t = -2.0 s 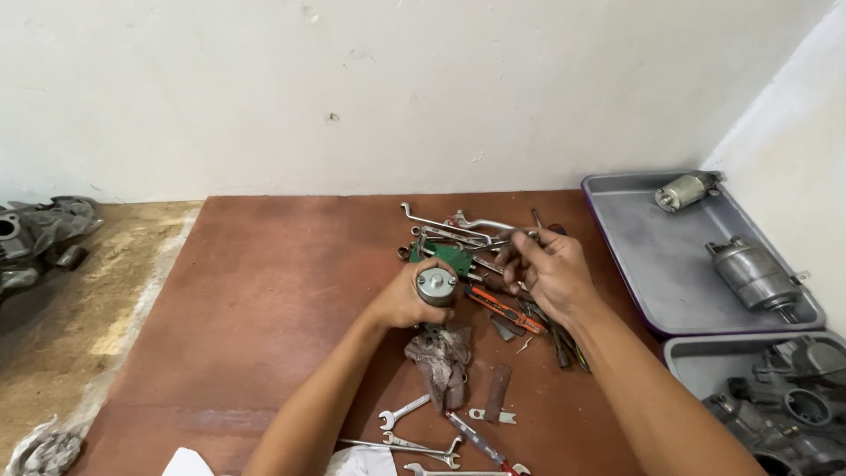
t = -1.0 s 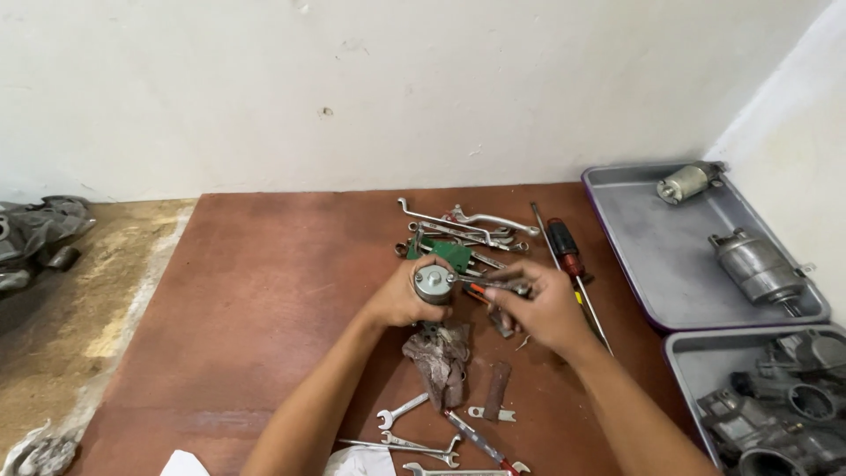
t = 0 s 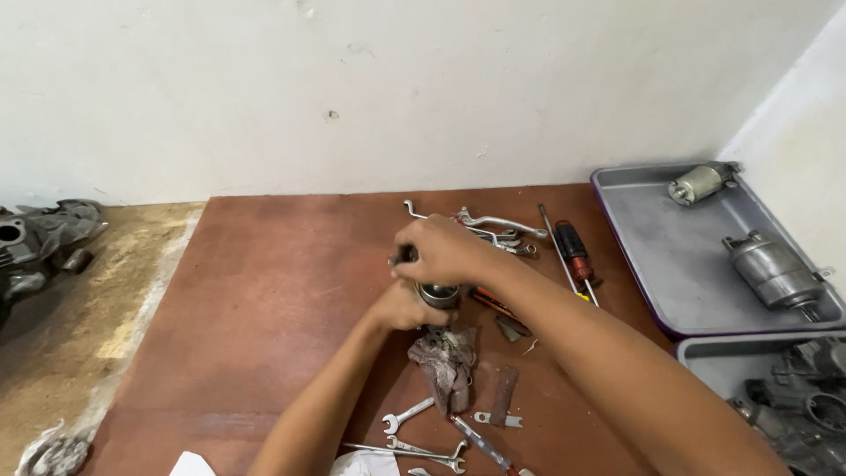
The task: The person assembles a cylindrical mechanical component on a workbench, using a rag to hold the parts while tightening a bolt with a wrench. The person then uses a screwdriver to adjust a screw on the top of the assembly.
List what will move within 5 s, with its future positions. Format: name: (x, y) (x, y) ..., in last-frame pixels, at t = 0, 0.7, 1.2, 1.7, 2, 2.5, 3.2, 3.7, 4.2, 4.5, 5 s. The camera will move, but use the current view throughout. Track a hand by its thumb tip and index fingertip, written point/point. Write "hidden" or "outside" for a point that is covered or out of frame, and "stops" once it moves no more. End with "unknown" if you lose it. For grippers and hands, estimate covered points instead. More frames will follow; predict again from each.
small dark metal wrench: (412, 263) (484, 270) (473, 304) (412, 302) (434, 251) (485, 272) (440, 320) (421, 244) (481, 268) (486, 294) (492, 288)
left hand: (447, 329)/(453, 306) (456, 321)/(457, 283) (448, 320)/(459, 284) (444, 330)/(461, 284) (457, 330)/(455, 292) (456, 326)/(458, 285) (448, 321)/(456, 289) (455, 327)/(453, 289) (459, 326)/(463, 283) stops
right hand: (402, 274)/(406, 261) (484, 274)/(490, 266) (490, 336)/(478, 296) (411, 309)/(411, 300) (420, 246)/(416, 230) (488, 268)/(496, 270) (429, 350)/(432, 339) (403, 248)/(407, 239) (485, 261)/(490, 267) (498, 306)/(495, 312) (492, 304)/(486, 296)

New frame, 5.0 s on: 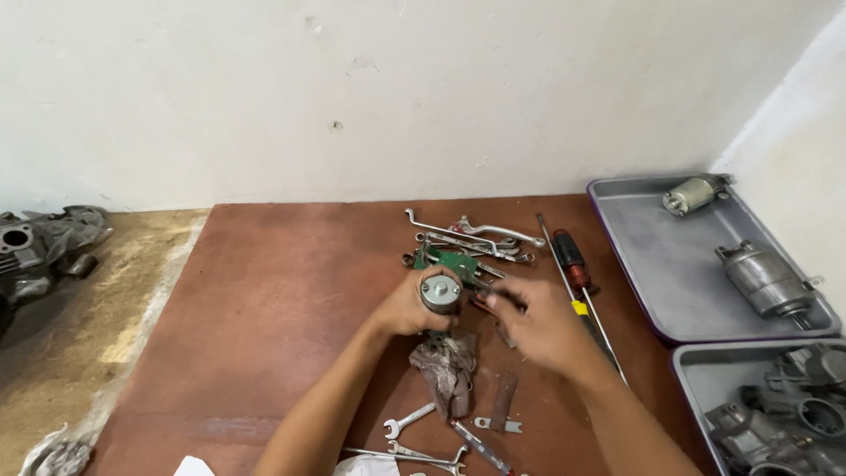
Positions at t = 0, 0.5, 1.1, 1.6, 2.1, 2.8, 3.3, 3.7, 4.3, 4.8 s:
small dark metal wrench: (492, 292) (453, 256) (435, 259) (426, 258) (423, 238) (408, 261) (401, 268) (397, 269) (396, 278) (416, 262)
left hand: (459, 327)/(462, 289) (459, 328)/(459, 291) (459, 326)/(463, 292) (460, 329)/(464, 290) (458, 330)/(464, 293) (460, 332)/(463, 292) (459, 335)/(456, 300) (453, 320)/(450, 314) (450, 332)/(450, 319) (463, 311)/(465, 284)
right hand: (492, 307)/(486, 300) (462, 250)/(457, 250) (443, 253)/(431, 250) (428, 256)/(419, 257) (417, 206)/(411, 201) (388, 239)/(378, 234) (378, 255)/(363, 253) (374, 257)/(356, 255) (372, 272)/(353, 269) (400, 244)/(391, 234)

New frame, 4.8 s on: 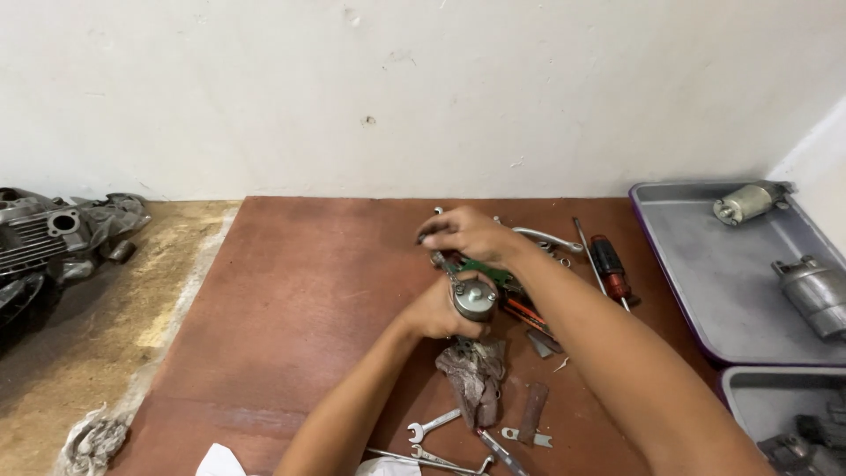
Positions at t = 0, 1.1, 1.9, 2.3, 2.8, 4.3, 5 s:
small dark metal wrench: (442, 262) hidden (483, 267) (496, 299) (450, 305) (480, 327) (452, 253)
left hand: (488, 315)/(492, 287) (492, 327)/(504, 295) (490, 335)/(494, 299) (490, 335)/(496, 296) (508, 334)/(514, 301) (484, 334)/(496, 300) (487, 335)/(489, 305)
right hand: (426, 243)/(417, 232) (433, 343)/(433, 335) (487, 251)/(494, 245) (524, 314)/(516, 299) (440, 343)/(438, 336) (493, 353)/(474, 317) (428, 251)/(433, 245)

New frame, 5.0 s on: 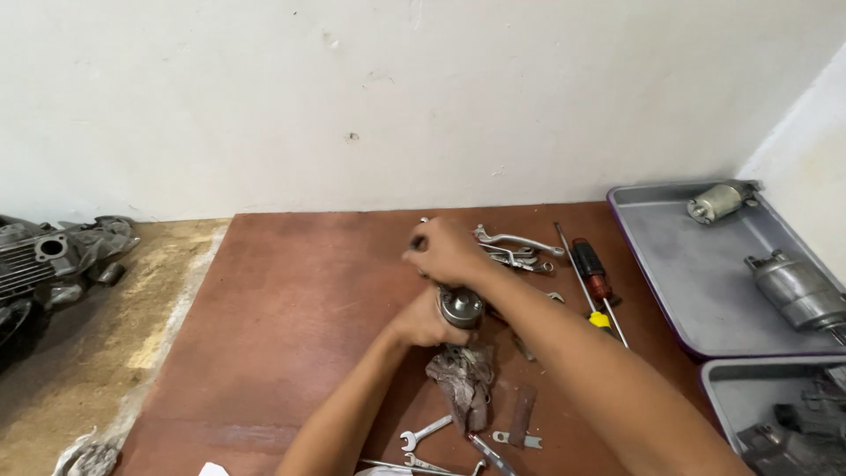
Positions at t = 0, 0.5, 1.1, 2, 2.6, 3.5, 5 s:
small dark metal wrench: (431, 263) (473, 284) (477, 305) (475, 315) (512, 292) (496, 283) (481, 268)
right hand: (407, 262)/(412, 256) (477, 270)/(490, 269) (482, 311)/(474, 304) (478, 318)/(470, 306) (512, 303)/(502, 293) (494, 291)/(481, 286) (480, 281)/(468, 272)

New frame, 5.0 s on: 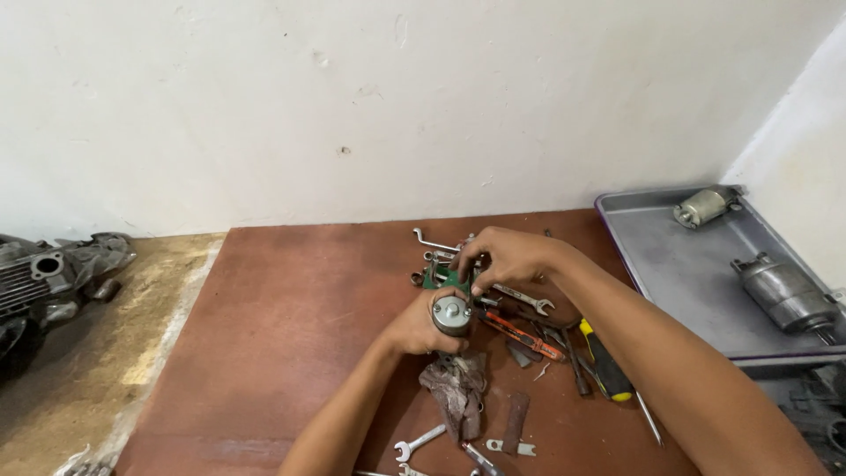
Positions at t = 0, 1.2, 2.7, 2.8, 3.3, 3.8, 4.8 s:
small dark metal wrench: (472, 278) (473, 326) (483, 291) (483, 291) (481, 314) (485, 296) (483, 307)
right hand: (471, 291)/(459, 282) (487, 355)/(500, 367) (477, 310)/(464, 296) (476, 308)/(467, 299) (476, 326)/(477, 320) (483, 306)/(475, 301) (479, 321)/(480, 313)

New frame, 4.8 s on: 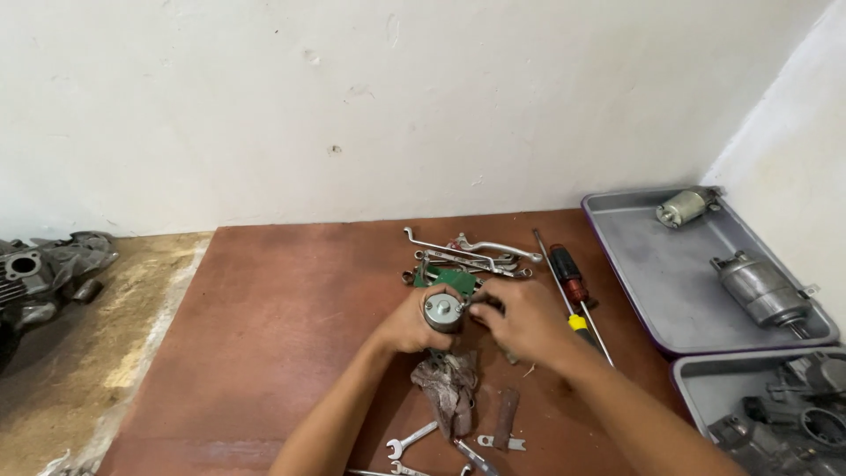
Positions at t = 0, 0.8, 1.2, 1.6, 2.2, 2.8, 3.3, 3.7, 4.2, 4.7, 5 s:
small dark metal wrench: (481, 300) (479, 291) (478, 291) (472, 284) (475, 288) (487, 296) (479, 289) (481, 291) (482, 296) (479, 289) (470, 308)
right hand: (477, 314)/(478, 306) (473, 305)/(461, 300) (472, 305)/(461, 299) (468, 304)/(458, 298) (474, 305)/(467, 303) (479, 308)/(477, 298) (473, 300)/(464, 295) (475, 306)/(470, 303) (476, 304)/(476, 297) (473, 297)/(466, 295) (473, 310)/(475, 311)

